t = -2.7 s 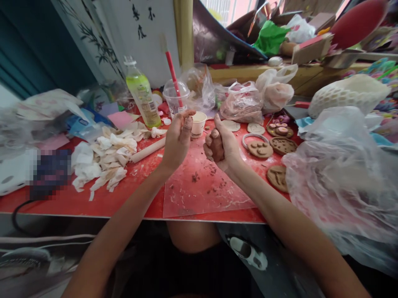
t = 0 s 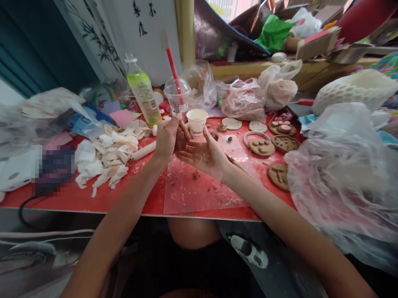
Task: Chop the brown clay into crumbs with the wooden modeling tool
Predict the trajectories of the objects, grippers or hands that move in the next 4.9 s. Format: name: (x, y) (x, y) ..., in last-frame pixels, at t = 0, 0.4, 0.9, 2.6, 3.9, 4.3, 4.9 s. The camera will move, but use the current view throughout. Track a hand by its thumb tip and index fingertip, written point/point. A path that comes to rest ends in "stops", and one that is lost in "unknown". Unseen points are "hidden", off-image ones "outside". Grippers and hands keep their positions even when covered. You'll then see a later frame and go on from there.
brown clay lump: (180, 138) (211, 140) (201, 144) hidden hidden hidden hidden
left hand: (179, 105)/(196, 131) (177, 108)/(193, 109) (206, 132)/(201, 134) (180, 112)/(181, 138) (183, 116)/(184, 141) (198, 127)/(209, 116) (197, 129)/(203, 119)
right hand: (203, 126)/(185, 138) (214, 119)/(209, 131) (213, 116)/(199, 134) (207, 123)/(183, 136) (202, 123)/(176, 140) (215, 120)/(201, 133) (221, 108)/(198, 130)

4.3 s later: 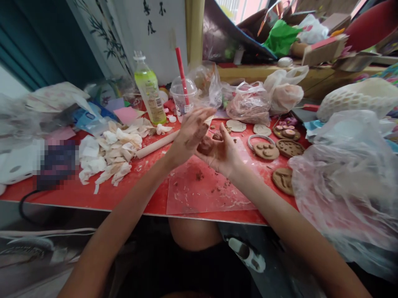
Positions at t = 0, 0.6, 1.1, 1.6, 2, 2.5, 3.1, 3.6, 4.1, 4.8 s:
brown clay lump: hidden hidden (181, 138) (220, 147) (182, 137) (205, 150) (189, 142) (172, 132) (166, 133) (168, 133)
left hand: (207, 128)/(217, 117) (205, 130)/(210, 120) (171, 102)/(190, 134) (184, 109)/(199, 112) (174, 110)/(191, 134) (172, 102)/(191, 104) (203, 125)/(210, 129) (152, 93)/(174, 131) (146, 92)/(162, 128) (156, 98)/(169, 130)
right hand: (221, 121)/(207, 133) (228, 110)/(205, 130) (216, 123)/(188, 138) (224, 116)/(215, 138) (219, 120)/(188, 140) (218, 126)/(200, 134) (224, 116)/(203, 131) (227, 116)/(199, 127) (221, 121)/(209, 116) (206, 129)/(204, 120)

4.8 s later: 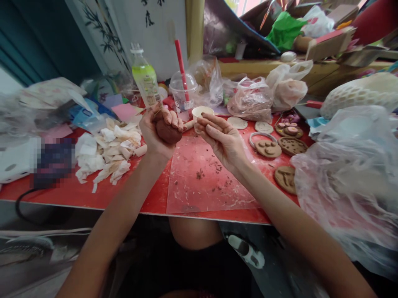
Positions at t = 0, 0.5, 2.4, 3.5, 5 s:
brown clay lump: (168, 130) (171, 132) hidden (215, 139) (208, 133)
left hand: (155, 92)/(169, 127) (153, 88)/(171, 126) (157, 242)/(161, 241) (208, 148)/(212, 150) (213, 140)/(208, 126)
right hand: (207, 126)/(206, 115) (220, 113)/(199, 116) (199, 249)/(196, 265) (217, 135)/(224, 135) (207, 136)/(207, 136)

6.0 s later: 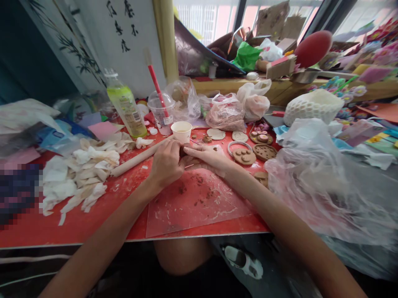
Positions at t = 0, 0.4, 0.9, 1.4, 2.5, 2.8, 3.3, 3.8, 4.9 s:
left hand: (187, 152)/(184, 151) (184, 155)/(183, 154) (192, 154)/(184, 158) (184, 151)/(186, 151) (189, 147)/(189, 143) (191, 149)/(192, 147) (181, 144)/(185, 150) (181, 142)/(186, 145) (188, 145)/(187, 153)
right hand: (183, 150)/(176, 152) (184, 152)/(178, 155) (180, 149)/(182, 161) (185, 144)/(187, 158) (197, 131)/(199, 145) (194, 132)/(191, 144) (190, 142)/(190, 147) (191, 141)/(191, 142) (190, 137)/(192, 146)

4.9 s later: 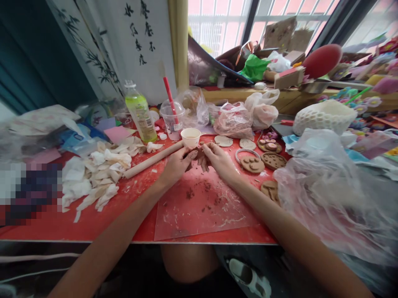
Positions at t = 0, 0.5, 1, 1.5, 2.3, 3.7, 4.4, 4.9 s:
brown clay lump: (198, 155) (193, 155) (194, 154) (194, 159) (197, 161) (192, 161) (194, 171) (198, 177)
thin needle tool: hidden hidden hidden hidden hidden hidden (204, 150) (216, 137)
left hand: (198, 151)/(197, 158) (196, 148)/(190, 157) (201, 155)/(197, 156) (192, 156)/(194, 161) (200, 156)/(192, 162) (200, 157)/(196, 160) (199, 163)/(201, 161) (211, 130)/(203, 152)
right hand: (201, 143)/(202, 151) (192, 153)/(195, 153) (197, 158)/(195, 150) (191, 166)/(192, 163) (192, 170)/(192, 166) (195, 153)/(198, 164) (211, 141)/(210, 149) (220, 135)/(218, 141)

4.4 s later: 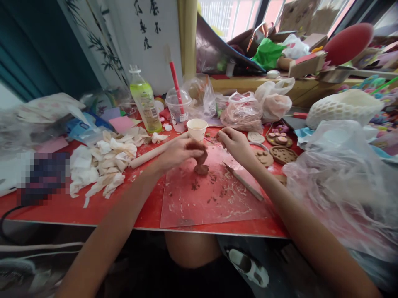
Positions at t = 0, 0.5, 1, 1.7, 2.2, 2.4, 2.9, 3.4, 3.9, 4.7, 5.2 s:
white paper cup: (197, 129) (197, 129) (197, 129) (198, 129) (207, 131) (214, 135) (220, 147) (221, 150) (221, 150) (220, 150) (221, 146)
thin needle tool: (211, 142) (224, 128) (233, 116) (212, 141) (210, 140) (208, 139) (205, 137) stops
left hand: (205, 154)/(208, 153) (219, 120)/(211, 142) (225, 106)/(215, 130) (206, 135)/(193, 113) (214, 137)/(207, 111) (224, 140)/(211, 112) (201, 166)/(205, 164) (202, 177)/(204, 165) (202, 176)/(201, 167) (201, 176)/(201, 166) (201, 175)/(202, 162)
right hand: (218, 133)/(217, 141) (228, 126)/(225, 133) (238, 120)/(229, 129) (226, 135)/(226, 140) (206, 144)/(209, 127) (208, 144)/(207, 127) (223, 156)/(213, 144) (226, 158)/(215, 148) (226, 160)/(214, 149) (226, 160)/(212, 149) (224, 155)/(212, 141)

